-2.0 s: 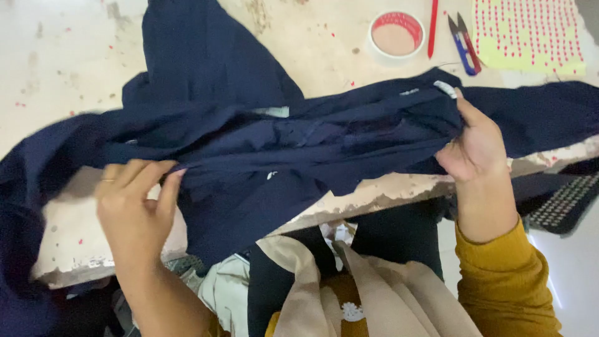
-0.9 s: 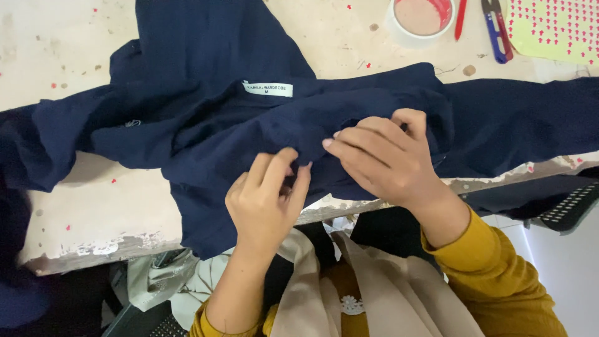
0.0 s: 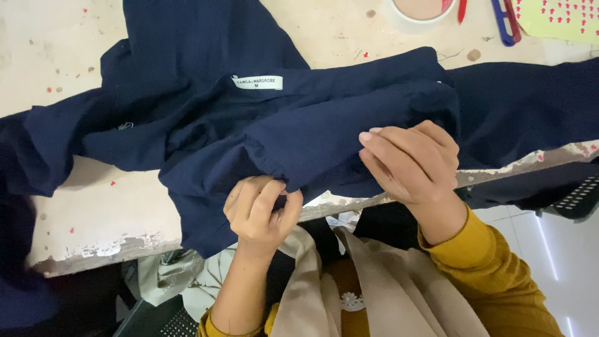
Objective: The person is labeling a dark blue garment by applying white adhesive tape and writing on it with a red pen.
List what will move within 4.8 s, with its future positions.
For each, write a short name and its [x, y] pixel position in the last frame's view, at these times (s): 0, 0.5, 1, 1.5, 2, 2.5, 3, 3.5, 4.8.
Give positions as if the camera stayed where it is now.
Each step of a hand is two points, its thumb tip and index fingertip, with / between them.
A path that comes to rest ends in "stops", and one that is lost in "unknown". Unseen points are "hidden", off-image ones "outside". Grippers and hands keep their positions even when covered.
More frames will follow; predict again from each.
dark blue embroidered blouse: [267, 126] [269, 124] [268, 125] [269, 125] [272, 125] [274, 126] [277, 127] [275, 127] [272, 77]
left hand: [283, 177]/[285, 186] [278, 183]/[281, 191] [278, 184]/[280, 193] [271, 184]/[274, 192] [258, 189]/[259, 196] [251, 199]/[249, 207] [247, 195]/[242, 203] [254, 196]/[248, 205] [225, 47]/[224, 45]
right hand: [378, 126]/[366, 131] [389, 137]/[379, 141] [398, 144]/[387, 151] [373, 157]/[376, 160] [373, 169]/[376, 175] [394, 130]/[383, 141] [412, 152]/[405, 167] [430, 141]/[412, 159] outside

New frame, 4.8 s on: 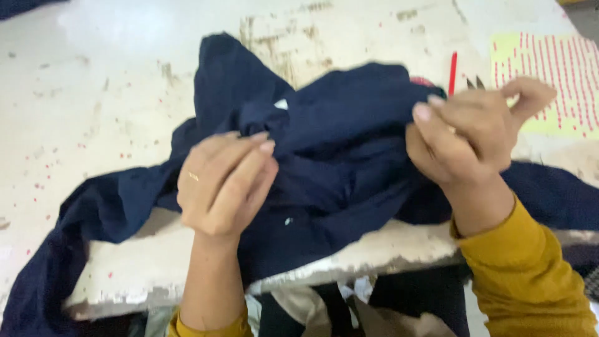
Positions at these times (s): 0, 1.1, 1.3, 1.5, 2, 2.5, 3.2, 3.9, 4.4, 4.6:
dark blue embroidered blouse: [295, 164] [310, 144] [306, 145] [304, 148] [292, 153] [286, 150] [293, 152] [314, 149] [304, 131] [304, 130]
left hand: [268, 149]/[267, 148] [276, 153]/[270, 156] [278, 156]/[272, 159] [284, 157]/[271, 155] [293, 158]/[279, 175] [297, 165]/[281, 187] [321, 179]/[313, 212] [319, 162]/[315, 168] [333, 174]/[327, 176] [322, 170]/[326, 175]
right hand: [446, 103]/[418, 112] [416, 127]/[420, 134] [420, 128]/[421, 134] [423, 133]/[409, 139] [441, 114]/[419, 118] [436, 114]/[424, 120] [366, 163]/[352, 167] [369, 156]/[352, 161] [362, 155]/[356, 159] [366, 151]/[356, 160]

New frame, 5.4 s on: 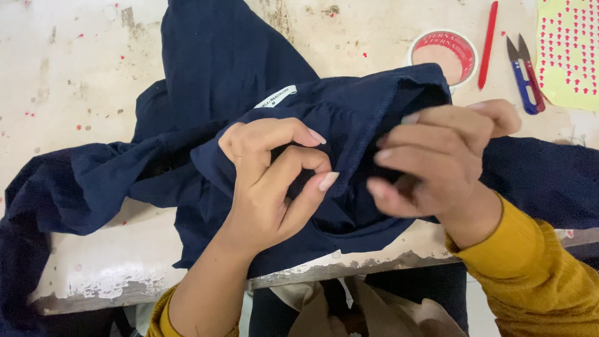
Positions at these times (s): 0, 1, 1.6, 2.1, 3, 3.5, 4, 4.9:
dark blue embroidered blouse: [299, 110] [277, 148] [278, 205] [287, 205] [270, 195] [265, 197] [239, 204] [253, 205]
left hand: [327, 165]/[324, 174] [334, 182]/[318, 179] outside unknown
right hand: [372, 183]/[379, 160] [338, 242]/[342, 246] [404, 237]/[405, 205] [585, 180]/outside [397, 229]/[384, 184] [404, 245]/[380, 212] [329, 201]/[329, 131] [329, 171]/[329, 116]

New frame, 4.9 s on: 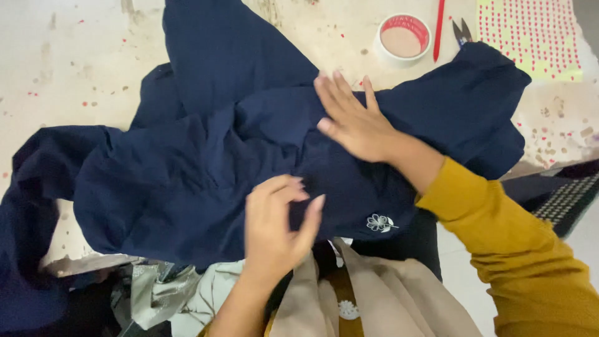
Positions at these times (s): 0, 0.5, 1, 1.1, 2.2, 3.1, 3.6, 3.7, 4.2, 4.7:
dark blue embroidered blouse: [262, 150] [260, 157] [192, 150] [191, 158] [213, 155] [243, 169] [240, 171] [246, 169] [249, 166] [279, 156]
left hand: [316, 203]/[304, 201] [254, 264]/[232, 226] unknown
right hand: [321, 126]/[318, 83] [363, 108]/[347, 84] [464, 164]/[485, 119] [450, 168]/[462, 134] [569, 143]/[556, 156] [527, 123]/[525, 120] [529, 138]/[509, 132] [536, 166]/[506, 129] [506, 150]/[530, 137] [488, 180]/[501, 137]

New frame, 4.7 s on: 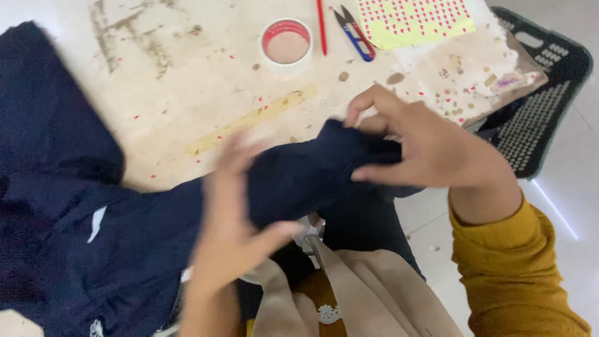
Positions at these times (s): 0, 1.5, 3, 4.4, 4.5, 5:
dark blue embroidered blouse: [117, 225] [72, 234] [69, 238] [114, 208] [131, 184] [143, 194]
left hand: [287, 225]/[242, 152] [281, 249]/[288, 271] [287, 257]/[278, 269] outside [91, 234]/[94, 242] [166, 288]/[136, 258]
right hand: [358, 173]/[356, 129] [347, 228]/[345, 247] [328, 233]/[340, 235] [413, 106]/[423, 77] [413, 106]/[424, 76] [214, 95]/[204, 49]

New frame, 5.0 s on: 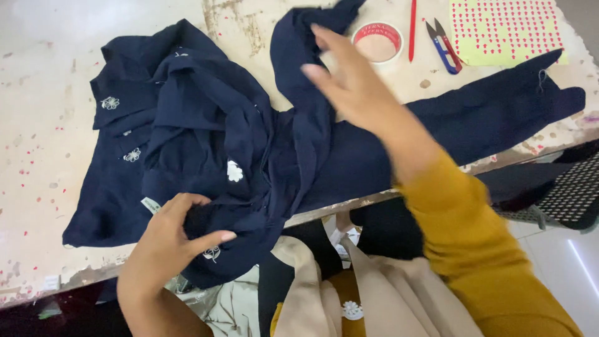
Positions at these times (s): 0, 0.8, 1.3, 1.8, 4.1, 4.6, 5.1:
dark blue embroidered blouse: [234, 150] [242, 153] [254, 144] [238, 163] [245, 167] [276, 111] [255, 129]
left hand: [230, 239]/[207, 207] [149, 217]/[136, 211] [100, 204]/[85, 192] [134, 221]/[136, 209] unknown
right hand: [316, 75]/[319, 33] [452, 179]/[439, 142] outside/[598, 28] [482, 157]/[475, 114] [271, 138]/[233, 133] [313, 189]/[291, 171] [332, 157]/[325, 146]

